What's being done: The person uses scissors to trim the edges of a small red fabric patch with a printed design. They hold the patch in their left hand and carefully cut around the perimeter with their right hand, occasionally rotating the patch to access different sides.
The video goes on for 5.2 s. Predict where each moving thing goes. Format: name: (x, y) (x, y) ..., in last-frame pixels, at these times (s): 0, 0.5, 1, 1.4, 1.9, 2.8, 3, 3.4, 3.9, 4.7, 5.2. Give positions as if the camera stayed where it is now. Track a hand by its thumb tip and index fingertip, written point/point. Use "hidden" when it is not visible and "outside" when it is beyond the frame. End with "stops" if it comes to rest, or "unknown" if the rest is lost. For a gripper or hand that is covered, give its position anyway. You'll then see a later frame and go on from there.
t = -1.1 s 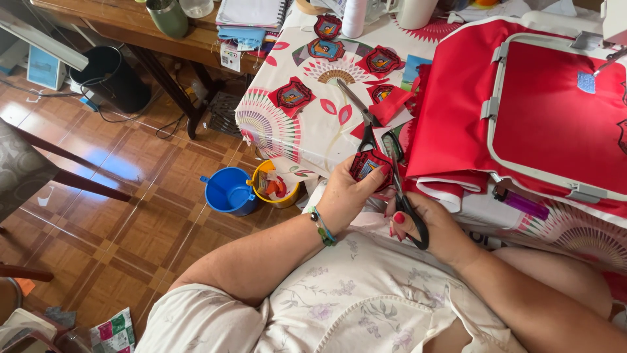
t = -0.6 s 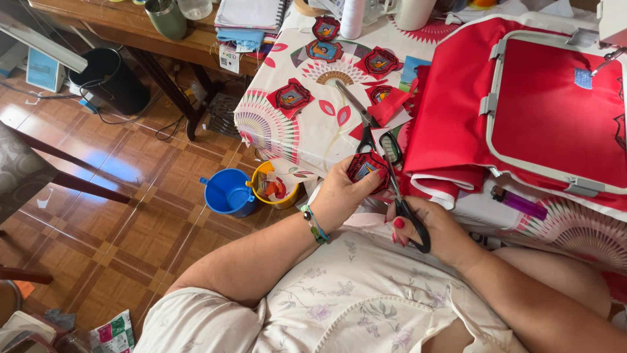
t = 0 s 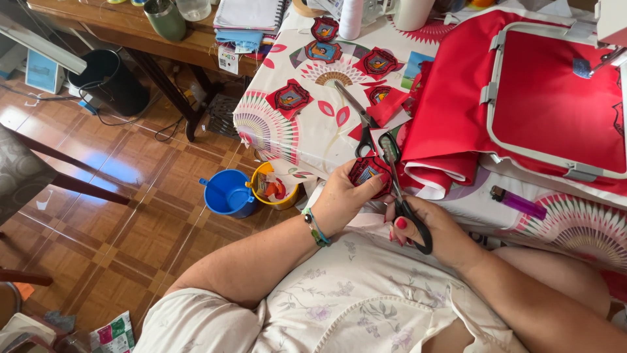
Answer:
red embroidered fabric patch: (370, 176) (369, 176) (370, 179) (368, 181) (365, 183) (365, 185) (365, 185) (365, 185) (368, 190) stops
left hand: (391, 176)/(385, 175) (388, 181)/(384, 177) (392, 186)/(388, 181) (389, 185)/(387, 180) (385, 190)/(384, 185) (387, 194)/(385, 188) (386, 194)/(386, 189) (379, 188)/(378, 189) (387, 195)/(386, 196) (373, 190)/(373, 194) (375, 190)/(377, 193)
right hand: (391, 220)/(385, 219) (392, 224)/(388, 223) (392, 225)/(386, 220) (396, 227)/(389, 224) (395, 235)/(387, 227) stops

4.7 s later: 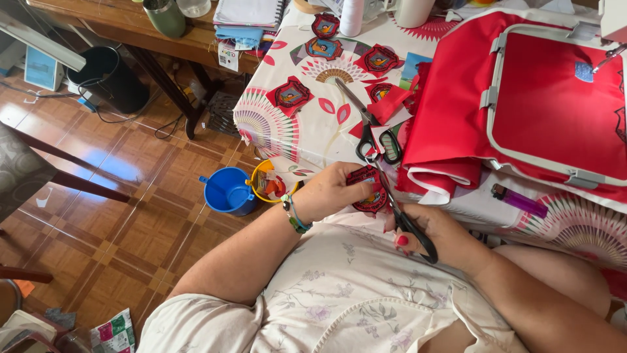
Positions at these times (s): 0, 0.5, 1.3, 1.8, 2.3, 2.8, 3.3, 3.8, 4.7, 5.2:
red embroidered fabric patch: (368, 188) (369, 190) (371, 192) (375, 196) (380, 197) (381, 198) (377, 193) (373, 195) (377, 166) (381, 160)
black-handled scissors: (394, 204) (394, 202) (394, 202) (395, 202) (397, 198) (397, 195) (386, 187) (379, 186) (383, 159) (382, 154)
left hand: (374, 188)/(374, 192) (376, 188)/(377, 191) (376, 181)/(377, 183) (381, 185)/(383, 186) (390, 185)/(392, 187) (390, 181)/(389, 185) (377, 176)/(377, 186) (368, 176)/(371, 189) (376, 154)/(381, 165) (371, 147)/(375, 157)
right hand: (393, 239)/(388, 229) (392, 236)/(387, 227) (395, 234)/(387, 227) (393, 230)/(384, 224) (392, 226)/(387, 227) (389, 221)/(387, 228) (375, 212)/(376, 224) (370, 215)/(371, 226) (367, 181)/(374, 210) (368, 172)/(372, 201)

